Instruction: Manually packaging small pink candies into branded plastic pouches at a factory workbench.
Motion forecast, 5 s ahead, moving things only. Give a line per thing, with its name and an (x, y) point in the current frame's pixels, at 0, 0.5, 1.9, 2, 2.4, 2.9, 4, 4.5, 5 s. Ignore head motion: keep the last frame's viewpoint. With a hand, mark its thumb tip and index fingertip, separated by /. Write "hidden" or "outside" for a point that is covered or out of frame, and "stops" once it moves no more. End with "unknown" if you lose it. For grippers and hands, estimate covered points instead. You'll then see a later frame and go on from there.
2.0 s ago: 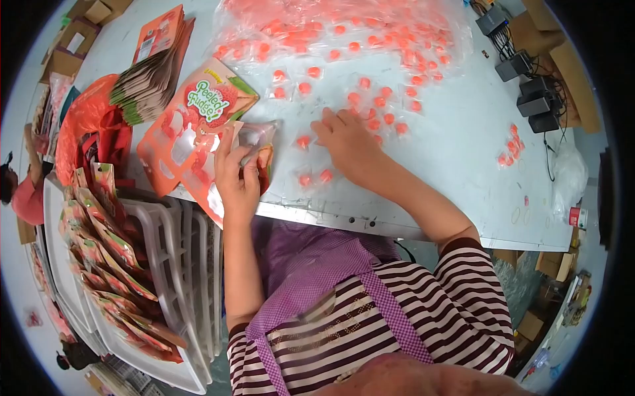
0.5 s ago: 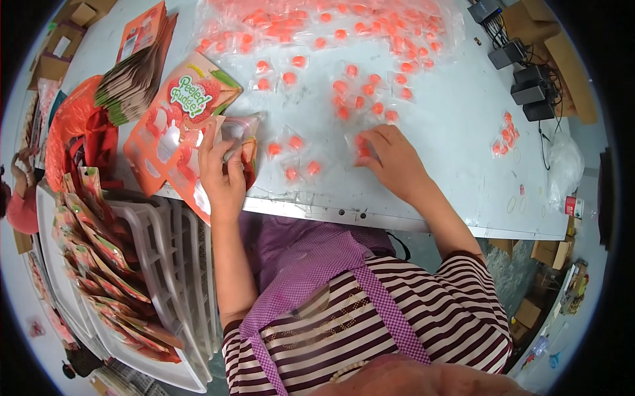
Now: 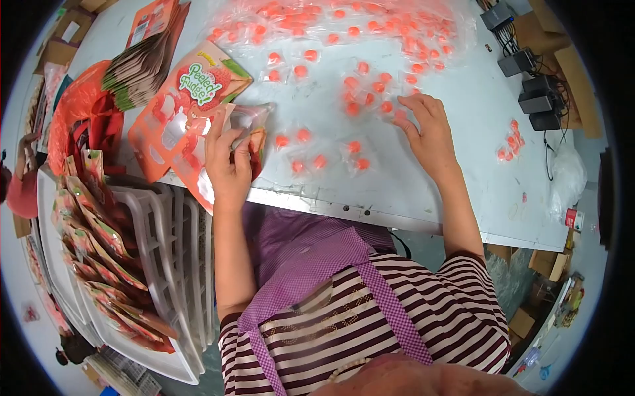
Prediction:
bunch of wrapped pink candies: (352, 119) (354, 120) (360, 123) (361, 121) (355, 124) (355, 133) (361, 135) stops
right hand: (402, 121)/(402, 101) (400, 115)/(398, 97) (425, 122)/(427, 105) (416, 122)/(417, 106) (406, 146)/(405, 130) (359, 179)/(353, 158) (362, 139)/(352, 114) (346, 140)/(348, 108) (376, 111)/(377, 92)

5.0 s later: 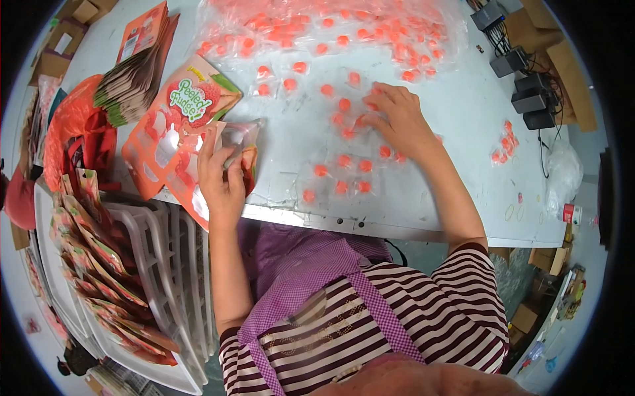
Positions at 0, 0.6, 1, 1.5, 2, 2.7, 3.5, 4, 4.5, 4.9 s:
orange branded candy pouch: (200, 174) (203, 170) (223, 156) (218, 162) (209, 181) (250, 173) (282, 162) (282, 163) (282, 172) (288, 170)
bunch of wrapped pink candies: (354, 145) (352, 155) (351, 178) (366, 181) (366, 181) (373, 162) (376, 138) (367, 140) (361, 145) (355, 144)
left hand: (233, 159)/(228, 150) (231, 155)/(214, 139) (258, 157)/(241, 133) (253, 157)/(235, 134) (208, 180)/(204, 168) (273, 175)/(273, 161) (307, 156)/(307, 141) (305, 156)/(307, 142) (313, 168)/(318, 153) (316, 164)/(319, 150)
right hand: (368, 121)/(368, 100) (342, 134)/(333, 101) (343, 165)/(335, 128) (258, 148)/(246, 147) (327, 203)/(312, 177) (336, 176)/(329, 157) (376, 91)/(363, 101) (350, 128)/(352, 129) (343, 145)/(346, 145) (350, 115)/(352, 127)

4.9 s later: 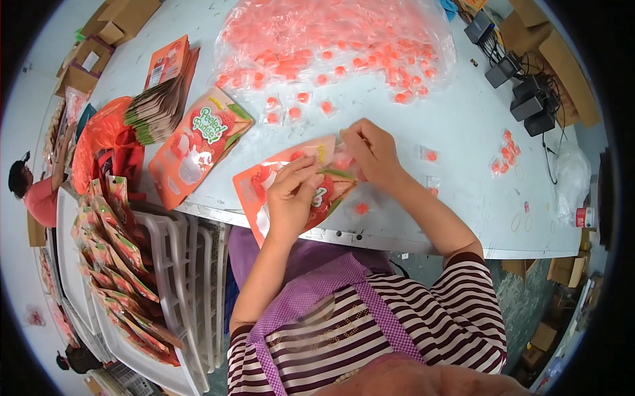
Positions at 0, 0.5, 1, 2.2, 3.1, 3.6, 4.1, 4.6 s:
orange branded candy pouch: (293, 186) (293, 188) (293, 183) (290, 182) (306, 188) (309, 192) (307, 188) (316, 186)
bunch of wrapped pink candies: (347, 160) (366, 159) (384, 159) (388, 187) (350, 168) (350, 176) (338, 178) (324, 182)
left hand: (318, 181)/(319, 169) (332, 185)/(335, 173) (306, 174)/(306, 162) (298, 181)/(296, 168) (322, 179)/(323, 165) (327, 188)/(330, 174) (307, 186)/(311, 172) (299, 190)/(302, 180)
right hand: (345, 136)/(349, 147) (333, 130)/(331, 129) (345, 172)/(326, 153) (350, 218)/(346, 188) (357, 163)/(350, 157) (368, 176)/(345, 159) (362, 213)/(345, 169) (413, 201)/(407, 165)

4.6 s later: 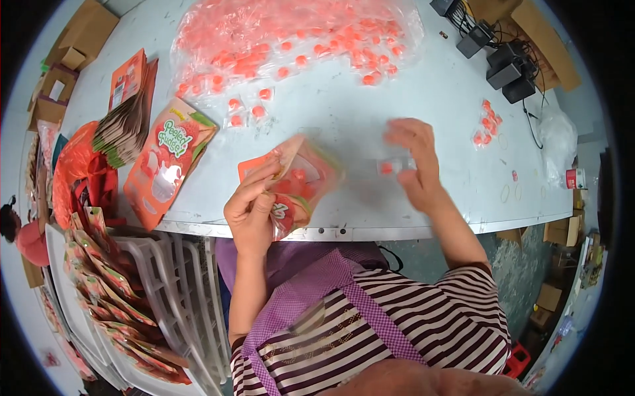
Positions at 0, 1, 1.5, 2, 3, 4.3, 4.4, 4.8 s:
orange branded candy pouch: (288, 186) (289, 198) (266, 208) (248, 237) (196, 269) (210, 289) (208, 290) (236, 302)
bunch of wrapped pink candies: (296, 181) (312, 154) hidden hidden (202, 271) hidden hidden hidden
left hand: (271, 194)/(273, 182) (285, 184)/(285, 166) (258, 203)/(260, 187) (251, 260)/(248, 243) (201, 293)/(194, 290) (213, 303)/(196, 299) (217, 301)/(202, 301) (238, 299)/(220, 298)
right hand: (393, 188)/(384, 150) (303, 164)/(297, 133) (306, 221)/(282, 199) (275, 262)/(271, 245) (196, 233)/(200, 228) (220, 272)/(208, 258) (218, 282)/(198, 262) (236, 274)/(227, 280)

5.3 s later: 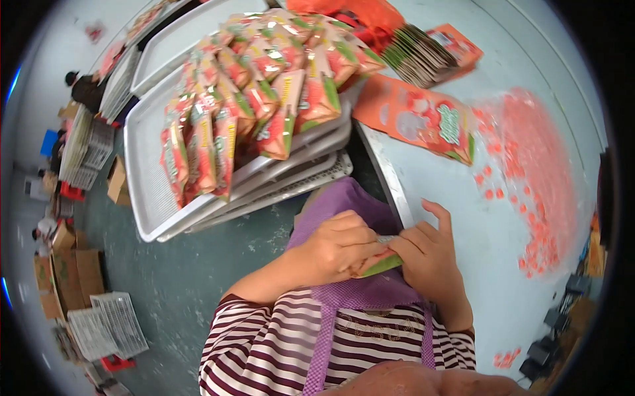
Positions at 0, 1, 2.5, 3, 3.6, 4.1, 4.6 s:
orange branded candy pouch: (377, 257) (104, 180) hidden hidden hidden hidden hidden
orange branded candy pouch: (419, 117) (419, 117) (416, 138) (375, 138) (394, 155) (385, 155) (385, 144)
left hand: (372, 256)/(383, 245) (125, 208)/(106, 192) (403, 184)/(411, 162) (414, 177)/(407, 172) (401, 191)/(417, 167) (396, 197)/(406, 186) (423, 172)/(418, 164)
right hand: (400, 247)/(395, 246) (426, 185)/(424, 179) (452, 167)/(450, 169) (412, 184)/(422, 189) (426, 188)/(426, 167) (415, 183)/(413, 176) (461, 182)/(470, 171)

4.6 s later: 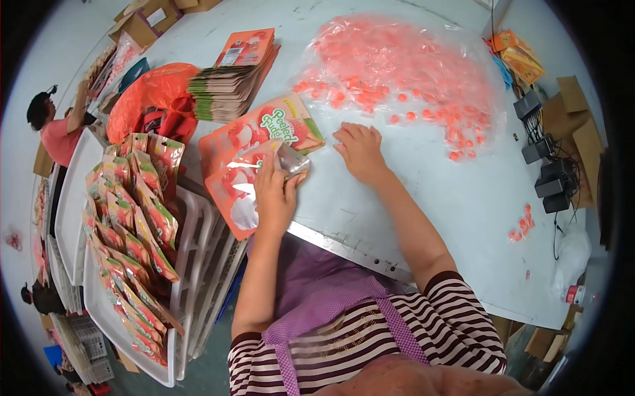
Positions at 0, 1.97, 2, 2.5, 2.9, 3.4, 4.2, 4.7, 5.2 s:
bunch of wrapped pink candies: (357, 131) (357, 131) (357, 131) (389, 168) (385, 171) (381, 171) (377, 173) (363, 176) (366, 178)
right hand: (338, 151)/(337, 135) (383, 225)/(381, 212) (378, 225)/(376, 212) (355, 203)/(358, 178) (362, 194)/(370, 167) (379, 192)/(391, 167) (411, 168)/(417, 149) (385, 167)/(380, 144) (430, 134)/(438, 124)

